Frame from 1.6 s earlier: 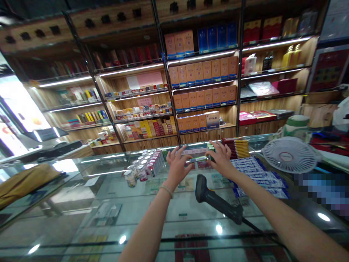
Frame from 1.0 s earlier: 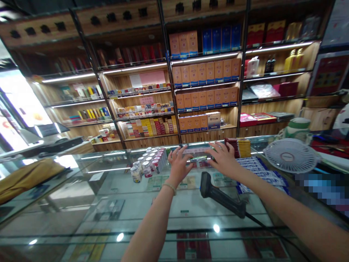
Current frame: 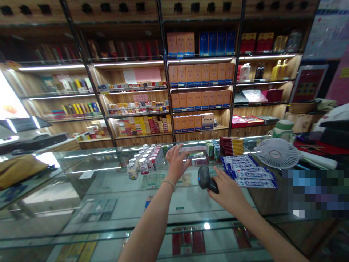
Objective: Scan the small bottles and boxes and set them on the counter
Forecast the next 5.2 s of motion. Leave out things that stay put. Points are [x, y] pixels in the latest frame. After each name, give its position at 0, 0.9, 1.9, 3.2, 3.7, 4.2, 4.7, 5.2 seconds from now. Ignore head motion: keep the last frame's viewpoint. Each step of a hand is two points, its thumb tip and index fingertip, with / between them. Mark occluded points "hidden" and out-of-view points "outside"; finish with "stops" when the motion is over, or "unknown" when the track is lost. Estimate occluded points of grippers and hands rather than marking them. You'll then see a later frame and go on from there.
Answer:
black handheld barcode scanner: [214, 185] [219, 177] [215, 184] [214, 190] stops
small green box: [195, 155] [195, 154] [196, 155] [197, 154] [191, 154] [184, 152] [170, 152] [165, 153]
left hand: [189, 160]/[189, 156] [190, 160]/[189, 155] [190, 159]/[190, 156] [190, 158]/[190, 154] [188, 160]/[188, 156] [184, 157]/[181, 143] [170, 157]/[164, 140] [164, 158]/[161, 141]
right hand: [212, 189]/[211, 182] [215, 184]/[214, 176] [211, 189]/[211, 176] [205, 156]/[201, 149] [195, 153]/[193, 149] [190, 149]/[188, 147] [172, 151]/[172, 149] [166, 153]/[167, 151]

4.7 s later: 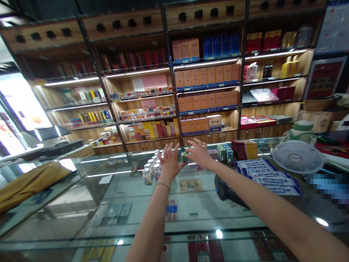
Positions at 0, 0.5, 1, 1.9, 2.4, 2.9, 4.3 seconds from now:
small green box: [184, 156] [179, 158] [176, 160] [178, 160] [177, 158] [177, 158] hidden
left hand: [184, 162]/[178, 145] [178, 163]/[174, 146] [170, 164]/[173, 154] [174, 163]/[176, 158] [174, 162]/[174, 157] [175, 162]/[175, 155] [188, 155]/[188, 144]
right hand: [186, 155]/[186, 153] [180, 157]/[180, 155] [177, 158]/[178, 157] [180, 166]/[182, 164] [179, 164]/[180, 163] [179, 163]/[180, 162] [195, 154]/[194, 145]

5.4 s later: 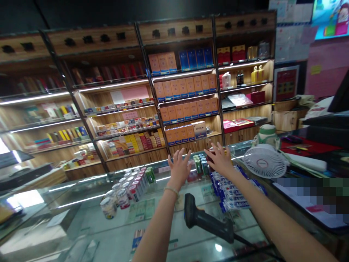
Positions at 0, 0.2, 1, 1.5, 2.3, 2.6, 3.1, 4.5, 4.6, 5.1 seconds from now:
small green box: [198, 167] [198, 167] [198, 167] [198, 167] [198, 170] [195, 176] [193, 183] [191, 177] stops
left hand: [191, 163]/[191, 152] [191, 163]/[191, 152] [194, 169]/[196, 160] [195, 170]/[197, 162] [195, 169]/[195, 166] [192, 173]/[192, 171] [189, 181]/[188, 179] [183, 184]/[183, 180] stops
right hand: [209, 161]/[205, 150] [208, 162]/[205, 152] [201, 168]/[199, 158] [201, 168]/[199, 160] [201, 166]/[200, 165] [197, 170]/[197, 169] [194, 178]/[194, 176] [198, 177]/[198, 173] stops

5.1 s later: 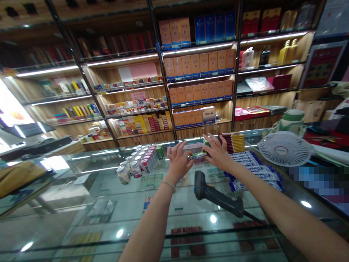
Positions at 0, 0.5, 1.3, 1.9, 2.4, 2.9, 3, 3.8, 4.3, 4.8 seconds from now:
black handheld barcode scanner: [216, 196] [216, 196] [216, 196] [210, 193] [209, 188] [216, 193] [216, 192] [211, 177] [210, 180] [211, 186]
right hand: [205, 156]/[204, 153] [204, 156]/[203, 153] [202, 163]/[202, 149] [200, 197]/[206, 180] [209, 196]/[207, 185] [215, 209]/[211, 188] [216, 210]/[212, 192] [214, 189]/[211, 175] [207, 187]/[210, 179] [205, 197]/[207, 182]

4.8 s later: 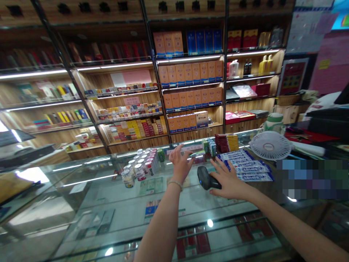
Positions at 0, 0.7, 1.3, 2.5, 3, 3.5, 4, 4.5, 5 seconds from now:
black handheld barcode scanner: [213, 183] [218, 188] stops
small green box: [196, 154] [197, 153] [199, 143] [168, 156] [159, 158] [160, 160] stops
left hand: [193, 159]/[192, 154] [193, 157]/[192, 153] [196, 149]/[194, 144] [169, 164]/[166, 160] [152, 162]/[152, 153] [153, 163]/[156, 155] [157, 163]/[157, 157] stops
right hand: [210, 191]/[210, 178] [206, 158]/[204, 148] [206, 142]/[203, 137] [169, 154]/[170, 153] [160, 157]/[160, 155] [162, 158]/[161, 156] [164, 165]/[167, 162] stops

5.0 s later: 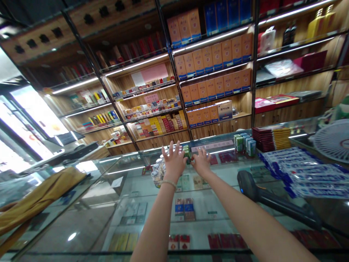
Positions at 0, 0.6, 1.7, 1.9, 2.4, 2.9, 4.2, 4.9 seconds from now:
small green box: hidden hidden hidden hidden [241, 141] [241, 141] [238, 135] [237, 144]
left hand: [186, 158]/[186, 154] [184, 155]/[183, 142] [223, 142]/[220, 130] [224, 137]/[221, 126] [232, 134]/[230, 124] [234, 143]/[236, 134] [233, 140]/[232, 132] [233, 153]/[229, 147]
right hand: [192, 163]/[192, 161] [190, 155]/[192, 140] [234, 136]/[233, 122] [238, 131]/[237, 116] [240, 133]/[240, 119] [241, 142]/[238, 132] [241, 133]/[242, 134] [249, 142]/[245, 140]

